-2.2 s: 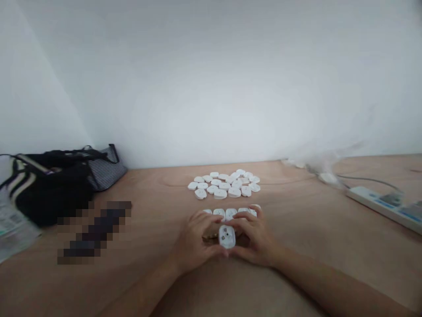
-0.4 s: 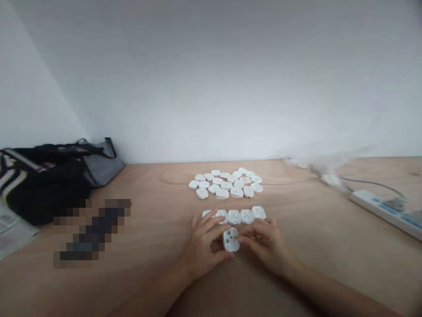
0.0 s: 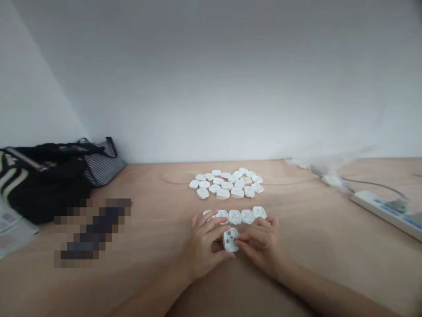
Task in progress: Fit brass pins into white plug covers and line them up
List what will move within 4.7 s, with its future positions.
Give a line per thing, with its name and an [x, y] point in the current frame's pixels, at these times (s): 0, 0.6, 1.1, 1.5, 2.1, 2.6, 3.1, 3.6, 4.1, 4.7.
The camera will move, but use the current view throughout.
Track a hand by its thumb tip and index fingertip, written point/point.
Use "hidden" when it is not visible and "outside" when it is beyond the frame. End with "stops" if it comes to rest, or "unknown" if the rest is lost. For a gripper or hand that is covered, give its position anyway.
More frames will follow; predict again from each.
white plug cover: [231, 240] [233, 242] [217, 222] [196, 219] stops
white plug cover: [208, 215] [208, 215] [208, 215] [208, 215] [209, 218] [231, 246] [233, 239] [228, 232] [229, 234] [229, 236]
left hand: [235, 257]/[232, 230] [238, 260]/[234, 230] [217, 233]/[219, 214] [196, 227]/[199, 211] [209, 224]/[213, 204] [232, 263]/[230, 233] [197, 251]/[196, 243] [207, 230]/[208, 235] [220, 234]/[225, 234] [225, 239]/[229, 242]
right hand: [238, 241]/[239, 246] [237, 238]/[233, 232] [241, 232]/[240, 226] [244, 235]/[242, 227] [243, 236]/[241, 230] [234, 271]/[228, 233] [233, 254]/[232, 232] [230, 248]/[228, 225] [231, 250]/[228, 224] [231, 253]/[228, 226]

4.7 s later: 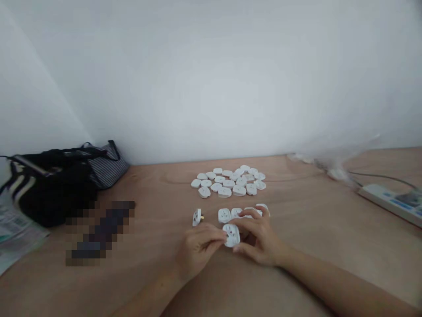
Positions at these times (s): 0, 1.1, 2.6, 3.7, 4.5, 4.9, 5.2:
white plug cover: [231, 235] [235, 236] [236, 239] [233, 245] [232, 240] stops
brass pin: hidden hidden [221, 232] [229, 236] hidden hidden hidden
left hand: [225, 238]/[229, 241] [213, 242]/[217, 238] [214, 231]/[220, 234] [230, 234]/[228, 228] [232, 255]/[232, 225] stops
right hand: [233, 252]/[229, 225] [234, 256]/[231, 228] [234, 259]/[230, 231] [231, 264]/[227, 230] [245, 242]/[247, 234] [249, 228]/[246, 229] [246, 228]/[238, 231]

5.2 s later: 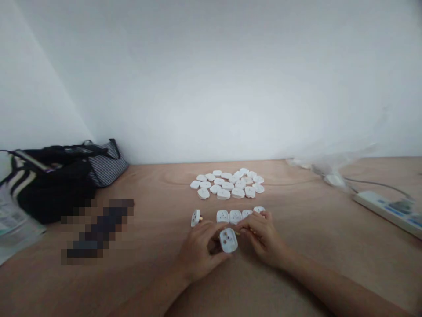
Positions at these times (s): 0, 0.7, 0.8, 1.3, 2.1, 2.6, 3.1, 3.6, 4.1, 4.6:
white plug cover: [228, 240] [228, 239] [228, 239] [228, 239] [216, 215] [203, 218] stops
white plug cover: [223, 217] [223, 217] [223, 217] [223, 217] hidden hidden [224, 215] [233, 241] [234, 241] [234, 247]
brass pin: hidden hidden hidden hidden hidden hidden hidden [222, 240] [229, 243] [232, 247]
left hand: [229, 254]/[228, 226] [228, 252]/[227, 226] [228, 253]/[228, 227] [228, 251]/[226, 225] [197, 229]/[198, 204] [193, 228]/[194, 204] [215, 244]/[218, 244] [218, 236]/[217, 244] [225, 240]/[223, 248] [231, 243]/[224, 241]
right hand: [244, 229]/[236, 232] [235, 236]/[235, 239] [235, 237]/[234, 240] [232, 258]/[229, 220] [217, 224]/[217, 209] [204, 230]/[207, 207] [223, 228]/[225, 211] [232, 256]/[231, 233] [232, 255]/[232, 233] [230, 260]/[232, 238]

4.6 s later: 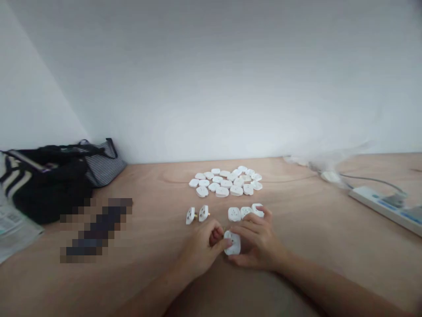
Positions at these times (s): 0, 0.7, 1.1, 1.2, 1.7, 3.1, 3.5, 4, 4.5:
white plug cover: [232, 243] [236, 237] [233, 243] [233, 243] [232, 245] [225, 234] [225, 236] [225, 237] [226, 240]
brass pin: hidden [216, 237] [227, 234] [227, 235] [230, 238] hidden hidden hidden hidden
left hand: [229, 239]/[222, 238] [213, 238]/[212, 243] [223, 235]/[224, 234] [225, 235]/[226, 236] [227, 238]/[230, 241] [226, 248]/[225, 222] [227, 251]/[227, 224] [227, 252]/[227, 226] [231, 256]/[229, 227]
right hand: [229, 256]/[230, 234] [235, 251]/[234, 230] [232, 261]/[228, 235] [232, 261]/[228, 236] [231, 263]/[228, 236] [237, 234]/[238, 231] [242, 223]/[239, 226] [241, 237]/[235, 240] [233, 250]/[226, 231]

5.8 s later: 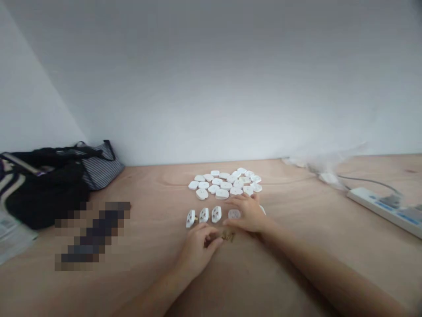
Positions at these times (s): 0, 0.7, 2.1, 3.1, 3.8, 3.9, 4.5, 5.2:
white plug cover: [234, 215] [236, 238] [239, 235] [238, 240] [235, 249] [235, 250] [232, 246] [223, 236]
brass pin: hidden hidden hidden [225, 235] [231, 239] [232, 242] hidden hidden
left hand: [220, 239]/[222, 238] [220, 237]/[223, 236] [226, 247]/[231, 232] [218, 236]/[220, 232] [227, 241]/[228, 240] [229, 240]/[229, 241] [235, 271]/[234, 233] [225, 249]/[223, 227]
right hand: [224, 225]/[225, 206] [235, 252]/[235, 230] [238, 248]/[239, 228] [237, 256]/[236, 233] [234, 265]/[231, 240] [233, 266]/[230, 240] [232, 267]/[231, 230] [237, 240]/[235, 243]

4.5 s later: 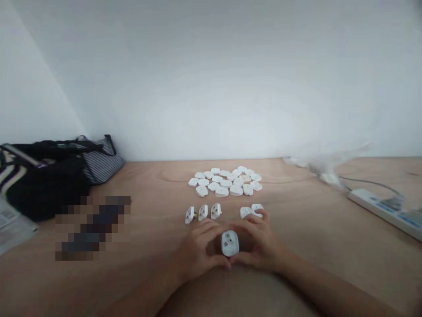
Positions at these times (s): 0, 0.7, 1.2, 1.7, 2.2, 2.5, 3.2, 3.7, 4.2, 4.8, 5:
white plug cover: [229, 243] [221, 234] [224, 238] [224, 238] [227, 240] [227, 239] [235, 220] [225, 210] stops
white plug cover: [246, 212] [246, 212] [246, 212] [246, 212] [246, 212] [246, 212] [246, 212] [246, 212] [243, 214] [234, 243] [233, 241]
left hand: [231, 268]/[232, 231] [222, 246]/[222, 224] [225, 252]/[226, 229] [226, 252]/[226, 229] [230, 256]/[229, 232] [231, 252]/[230, 230] [229, 258]/[226, 237] [227, 255]/[233, 236] [225, 237]/[230, 241] [216, 232]/[221, 234] [219, 235]/[225, 237]
right hand: [229, 264]/[230, 228] [235, 237]/[233, 241] [241, 231]/[242, 234] [238, 234]/[235, 236] [234, 240]/[233, 242] [231, 252]/[230, 239] [234, 232]/[236, 216] [227, 219]/[229, 201] [239, 223]/[240, 209] [235, 263]/[231, 232] [234, 259]/[231, 235]

